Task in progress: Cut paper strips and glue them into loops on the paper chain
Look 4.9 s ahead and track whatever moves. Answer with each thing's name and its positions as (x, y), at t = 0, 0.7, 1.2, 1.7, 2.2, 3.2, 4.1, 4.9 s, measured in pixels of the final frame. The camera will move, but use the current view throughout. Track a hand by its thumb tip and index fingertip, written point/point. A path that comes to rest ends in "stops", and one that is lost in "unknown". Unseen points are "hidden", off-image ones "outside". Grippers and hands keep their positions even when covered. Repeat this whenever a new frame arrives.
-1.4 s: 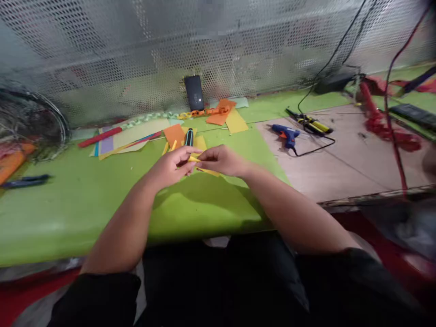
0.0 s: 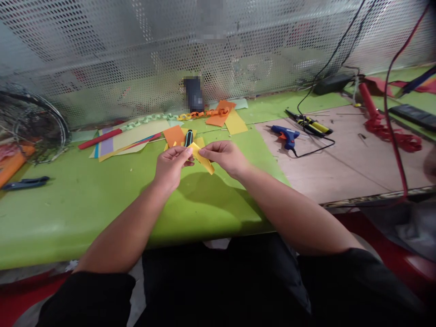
folded yellow paper strip: (201, 157) (192, 154) (191, 151) (191, 151) (193, 155) (195, 154) (194, 154) (197, 163)
left hand: (194, 149)/(190, 151) (184, 140)/(181, 145) (182, 140)/(180, 144) (170, 136)/(167, 141) (194, 161)/(193, 150) (189, 150)/(191, 151) (185, 149)/(189, 148) (196, 157)/(194, 157)
right hand: (196, 153)/(199, 155) (196, 155)/(201, 159) (195, 150)/(198, 151) (197, 154)/(201, 158) (198, 155)/(199, 160) (200, 153)/(205, 155) (203, 148)/(198, 146) (197, 159)/(200, 161)

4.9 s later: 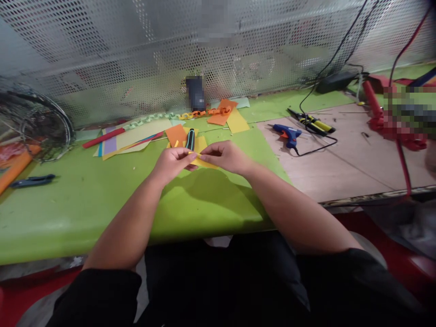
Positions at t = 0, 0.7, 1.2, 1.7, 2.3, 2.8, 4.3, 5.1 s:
folded yellow paper strip: (199, 161) (202, 165) (199, 162) (200, 162) (200, 156) (198, 153) (199, 150) (186, 140)
left hand: (198, 155)/(196, 156) (196, 153)/(195, 156) (194, 150)/(192, 155) (199, 153)/(195, 157) (193, 145)/(192, 150) (196, 148)/(193, 149) (191, 146)/(189, 146) (198, 148)/(195, 150)
right hand: (199, 157)/(202, 159) (199, 159)/(204, 164) (199, 156)/(210, 164) (200, 156)/(208, 164) (199, 147)/(219, 160) (199, 152)/(203, 157) (213, 131)/(217, 143) (197, 152)/(204, 150)

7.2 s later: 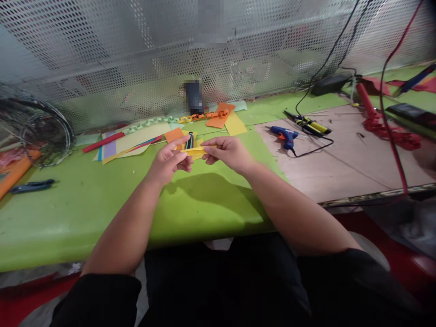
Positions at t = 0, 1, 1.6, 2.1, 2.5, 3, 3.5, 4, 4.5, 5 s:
folded yellow paper strip: (194, 152) (196, 155) (198, 156) (197, 154) (196, 156) (201, 148) (204, 143) (214, 153) (206, 147) (241, 118)
left hand: (189, 153)/(191, 140) (192, 156)/(194, 155) (196, 155)/(196, 158) (192, 155)/(195, 152) (188, 158)/(191, 152) (197, 160)/(199, 152) (206, 160)/(207, 162) (214, 168)/(213, 171) (208, 162)/(209, 168) (210, 164)/(211, 176)
right hand: (201, 150)/(200, 147) (200, 153)/(203, 154) (199, 156)/(200, 155) (201, 151)/(197, 149) (206, 156)/(201, 151) (205, 148)/(207, 142) (197, 153)/(199, 161) (240, 104)/(231, 115) (201, 146)/(198, 155) (233, 114)/(227, 124)

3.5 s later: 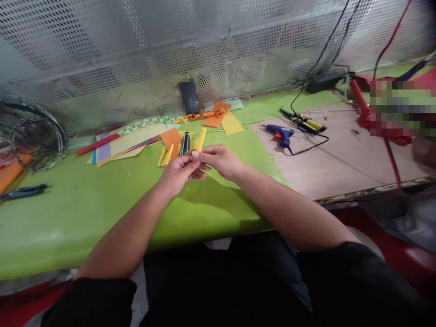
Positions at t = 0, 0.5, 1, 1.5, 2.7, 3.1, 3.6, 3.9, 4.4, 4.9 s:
folded yellow paper strip: (200, 144) (210, 154) (203, 147) (237, 117) (198, 150) (201, 151) (190, 157) (154, 142) (163, 156) hidden
yellow paper sheet: (194, 144) (194, 144) (194, 144) (194, 144) (194, 144) (194, 144) (194, 144) (194, 144) (191, 150) (176, 129)
left hand: (203, 161)/(204, 163) (211, 169)/(210, 171) (204, 162)/(206, 169) (207, 165)/(208, 176) (202, 160)/(204, 168) (199, 159)/(201, 169) (190, 155)/(189, 157) (152, 145)/(153, 145) (160, 148)/(162, 150) (174, 142)/(181, 151)
right hand: (193, 154)/(195, 162) (235, 103)/(227, 114) (196, 147)/(194, 156) (229, 113)/(222, 123) (200, 143)/(200, 147) (205, 136)/(206, 141) (196, 144)/(196, 151) (197, 151)/(199, 155) (193, 159)/(193, 156) (201, 143)/(197, 136)

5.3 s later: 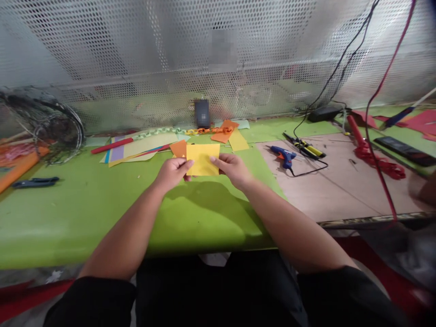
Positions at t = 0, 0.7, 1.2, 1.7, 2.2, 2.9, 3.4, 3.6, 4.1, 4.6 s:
yellow paper sheet: (203, 160) (205, 171) (209, 167) (207, 168) (207, 168) (208, 169) (211, 170) (212, 176) (208, 179) (200, 165)
left hand: (197, 163)/(192, 171) (197, 168)/(198, 162) (200, 162)/(197, 158) (198, 163)/(196, 160) (198, 163)/(195, 159) (198, 162)/(195, 160) (199, 163)/(196, 162) (204, 167)/(201, 163) (201, 163)/(196, 163) (189, 153)/(186, 156)
right hand: (210, 157)/(207, 158) (214, 154)/(212, 166) (206, 163)/(205, 163) (208, 159)/(208, 160) (208, 159)/(208, 160) (209, 159)/(210, 160) (209, 159)/(211, 161) (207, 164)/(208, 168) (204, 168)/(206, 173) (210, 160)/(214, 163)

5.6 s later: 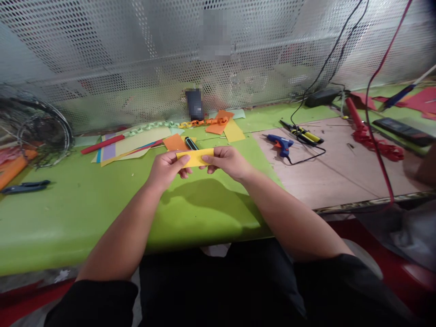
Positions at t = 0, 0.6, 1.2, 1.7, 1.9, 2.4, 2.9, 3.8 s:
yellow paper sheet: (195, 158) (195, 159) (198, 162) (201, 165) (197, 165) (198, 157) (204, 165) (204, 169)
left hand: (190, 157)/(191, 154) (187, 160)/(190, 152) (188, 163)/(191, 159) (194, 169)/(199, 156) (195, 170)/(198, 157) (191, 153)/(189, 156) (198, 159)/(194, 157) (197, 159)/(193, 158)
right hand: (201, 159)/(200, 161) (203, 159)/(195, 155) (204, 156)/(198, 158) (203, 146)/(199, 161) (199, 164)/(198, 165) (199, 157)/(199, 155) stops

